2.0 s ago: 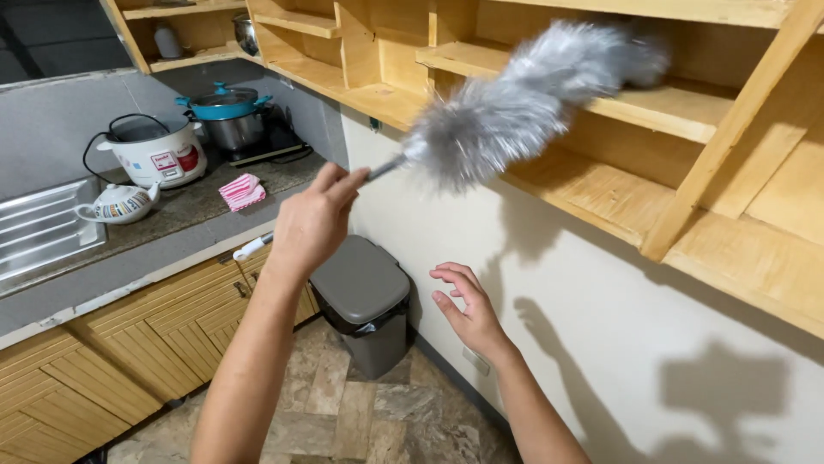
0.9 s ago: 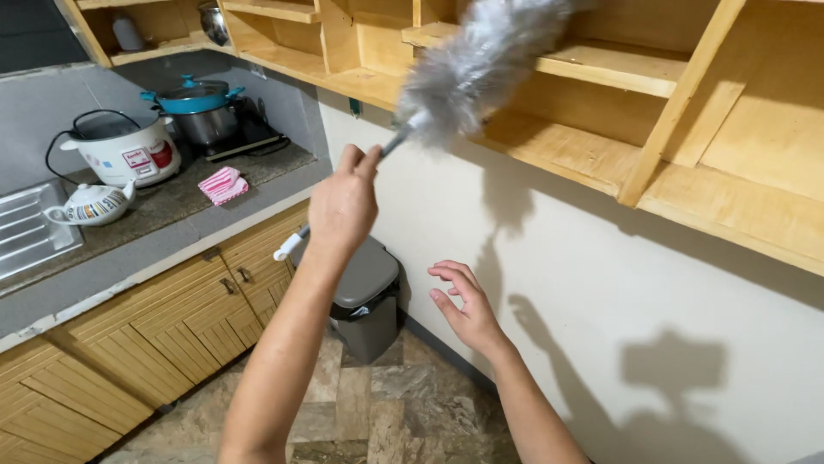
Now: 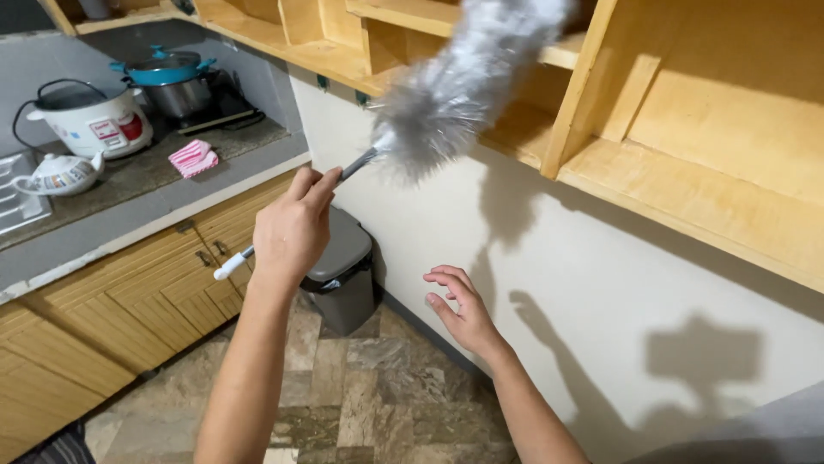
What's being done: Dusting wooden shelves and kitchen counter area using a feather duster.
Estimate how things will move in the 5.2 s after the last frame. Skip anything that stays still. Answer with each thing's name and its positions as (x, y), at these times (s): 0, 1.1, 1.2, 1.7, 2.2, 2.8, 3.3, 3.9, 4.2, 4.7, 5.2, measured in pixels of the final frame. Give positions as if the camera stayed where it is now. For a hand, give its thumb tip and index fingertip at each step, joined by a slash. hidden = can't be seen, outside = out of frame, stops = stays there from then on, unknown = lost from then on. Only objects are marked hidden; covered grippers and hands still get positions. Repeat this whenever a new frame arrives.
gray feather duster: (429, 119) (391, 93) (349, 71) (397, 70) (306, 62) (302, 62) (354, 79) (404, 78) (344, 65) (400, 83) (379, 79)
left hand: (327, 196)/(337, 172) (289, 172)/(299, 148) (271, 159)/(278, 137) (319, 138)/(327, 120) (276, 137)/(278, 122) (278, 136)/(283, 123) (306, 157)/(312, 140) (338, 145)/(347, 132) (322, 145)/(326, 131) (320, 144)/(329, 128) (330, 151)/(337, 134)
right hand: (429, 296)/(423, 277) (401, 280)/(396, 262) (395, 271)/(391, 253) (375, 249)/(372, 231) (369, 250)/(369, 232) (345, 221)/(355, 187) (336, 228)/(345, 196) (356, 226)/(363, 196) (369, 226)/(375, 197) (366, 248)/(371, 220) (371, 253)/(375, 225)

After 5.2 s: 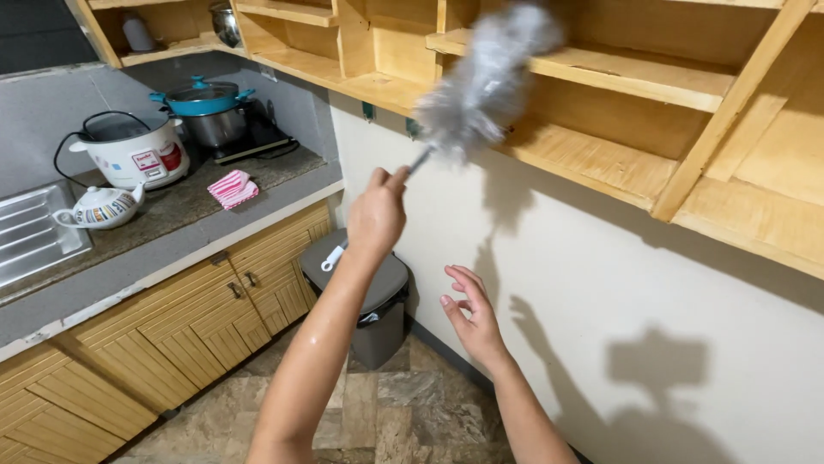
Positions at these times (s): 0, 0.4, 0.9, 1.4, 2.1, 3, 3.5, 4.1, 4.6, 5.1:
gray feather duster: (457, 119) (467, 118) (548, 130) (429, 107) (416, 102) (456, 103) (543, 167) (417, 149) (418, 141) (382, 146)
left hand: (401, 190)/(408, 173) (395, 193)/(402, 176) (447, 198)/(463, 180) (396, 196)/(398, 181) (369, 170)/(373, 155) (393, 164)/(408, 145) (431, 219)/(448, 201) (338, 223)/(347, 206) (354, 209)/(364, 195) (343, 220)/(348, 206)
right hand: (443, 297)/(445, 267) (454, 298)/(457, 269) (461, 301)/(464, 274) (470, 298)/(472, 272) (469, 302)/(470, 277) (460, 310)/(459, 287) (461, 312)/(459, 292) (472, 308)/(469, 291) (488, 301)/(485, 285) (489, 311)/(485, 294)

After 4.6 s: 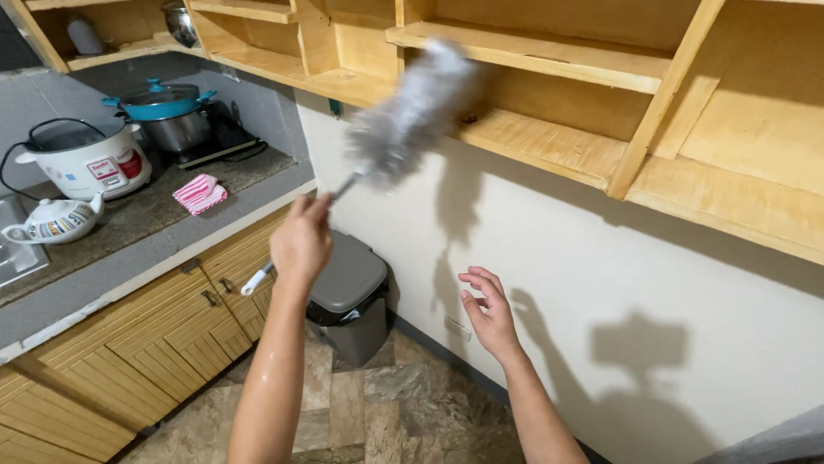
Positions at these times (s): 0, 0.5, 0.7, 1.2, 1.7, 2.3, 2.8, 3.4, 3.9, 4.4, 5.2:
gray feather duster: (384, 139) (348, 146) (399, 177) (398, 158) (429, 150) (494, 210) (399, 157) (381, 148) (468, 174) (465, 176) (509, 242)
left hand: (323, 211)/(333, 196) (313, 223)/(317, 208) (332, 231)/(341, 220) (349, 222)/(357, 207) (362, 214)/(371, 200) (390, 250)/(401, 239) (358, 224)/(362, 209) (358, 214)/(358, 202) (397, 236)/(403, 221) (409, 249)/(415, 235) (411, 301)/(425, 284)
right hand: (463, 294)/(459, 278) (465, 303)/(460, 287) (464, 307)/(460, 292) (459, 316)/(455, 301) (464, 317)/(460, 303) (468, 313)/(469, 290) (474, 309)/(478, 283) (477, 308)/(479, 285) (486, 311)/(487, 289) (472, 312)/(473, 291) (470, 318)/(468, 304)

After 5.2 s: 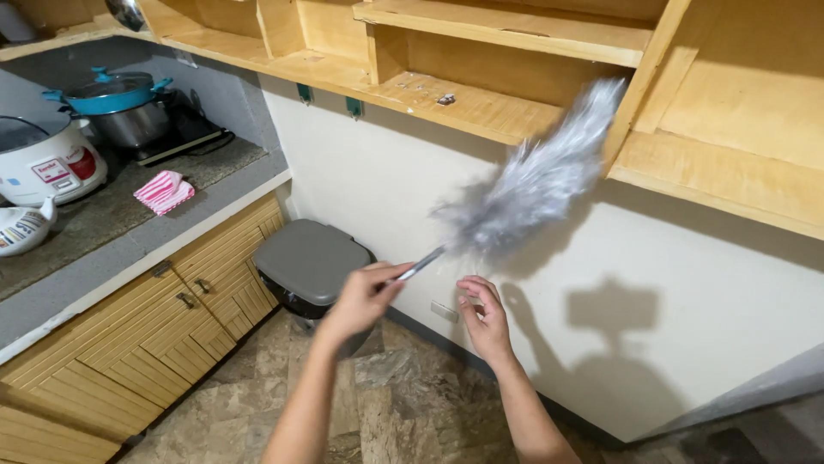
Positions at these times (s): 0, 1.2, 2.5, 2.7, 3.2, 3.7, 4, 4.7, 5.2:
gray feather duster: (497, 219) (295, 199) (295, 131) (302, 82) (284, 81) (282, 91) (315, 109) (299, 93) (283, 92)
left hand: (400, 285)/(413, 267) (267, 271)/(269, 258) (315, 239)/(309, 219) (311, 251)/(309, 235) (278, 284)/(281, 275) (274, 288)/(279, 279) (264, 289)/(272, 279) (255, 291)/(264, 281) (251, 293)/(261, 286)
right hand: (460, 298)/(457, 284) (420, 311)/(416, 298) (317, 253)/(311, 229) (327, 191)/(322, 176) (314, 183)/(309, 170) (300, 196)/(301, 180) (305, 202)/(309, 186) (302, 169)/(306, 152) (262, 145)/(254, 140)

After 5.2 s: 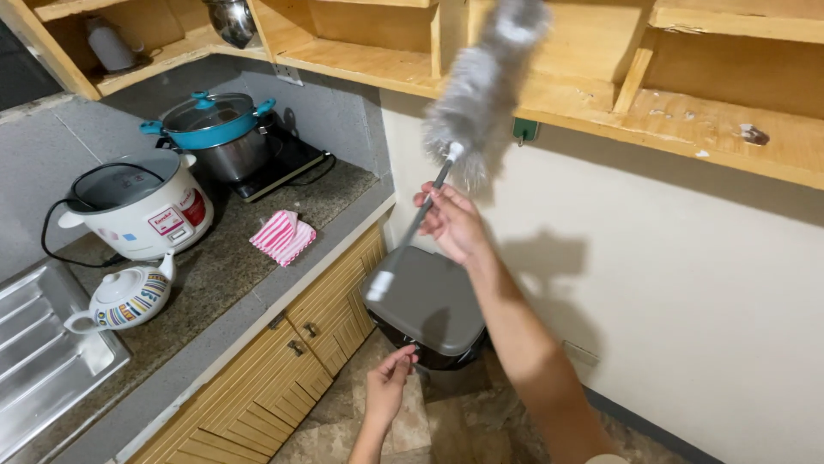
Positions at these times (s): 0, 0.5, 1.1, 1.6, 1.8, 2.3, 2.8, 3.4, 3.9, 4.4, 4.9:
gray feather duster: (465, 126) (452, 130) (437, 120) (442, 131) (463, 147) (464, 149) (464, 151) (428, 143) (507, 143) (481, 94) (436, 91)
left hand: (406, 359)/(414, 349) (402, 365)/(409, 354) (404, 358)/(410, 345) (414, 349)/(420, 338) (417, 348)/(423, 337) (420, 350)/(427, 339) (421, 349)/(428, 339) (416, 351)/(424, 342) (419, 349)/(428, 341) (418, 351)/(426, 343) (403, 324)/(405, 310)
right hand: (435, 191)/(423, 184) (427, 183)/(415, 170) (402, 183)/(399, 172) (410, 197)/(408, 187) (412, 209)/(413, 194) (411, 203)/(409, 196) (409, 201)/(407, 196) (395, 215)/(390, 204) (430, 203)/(432, 194) (448, 183)/(439, 166) (435, 175)/(420, 165)

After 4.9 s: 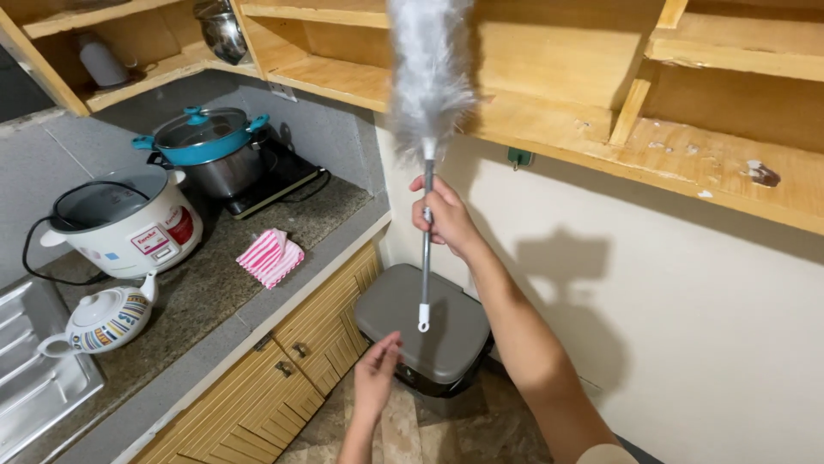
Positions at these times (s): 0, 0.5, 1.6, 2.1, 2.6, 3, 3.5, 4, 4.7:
gray feather duster: (429, 110) (429, 105) (500, 117) (452, 108) (419, 132) (506, 176) (467, 152) (418, 177) (388, 124)
left hand: (396, 350)/(398, 335) (394, 303)/(397, 285) (374, 284)/(383, 270) (357, 282)/(371, 274) (336, 283)/(352, 277) (349, 283)/(364, 278) (363, 272)/(377, 266) (413, 242)/(400, 223) (365, 174)/(363, 167)
right hand: (429, 198)/(412, 186) (423, 181)/(406, 180) (450, 191)/(437, 183) (449, 183)/(432, 179) (421, 198)/(407, 197) (447, 219)/(437, 215) (443, 216)/(432, 215) (397, 246)/(391, 240) (420, 246)/(420, 215)

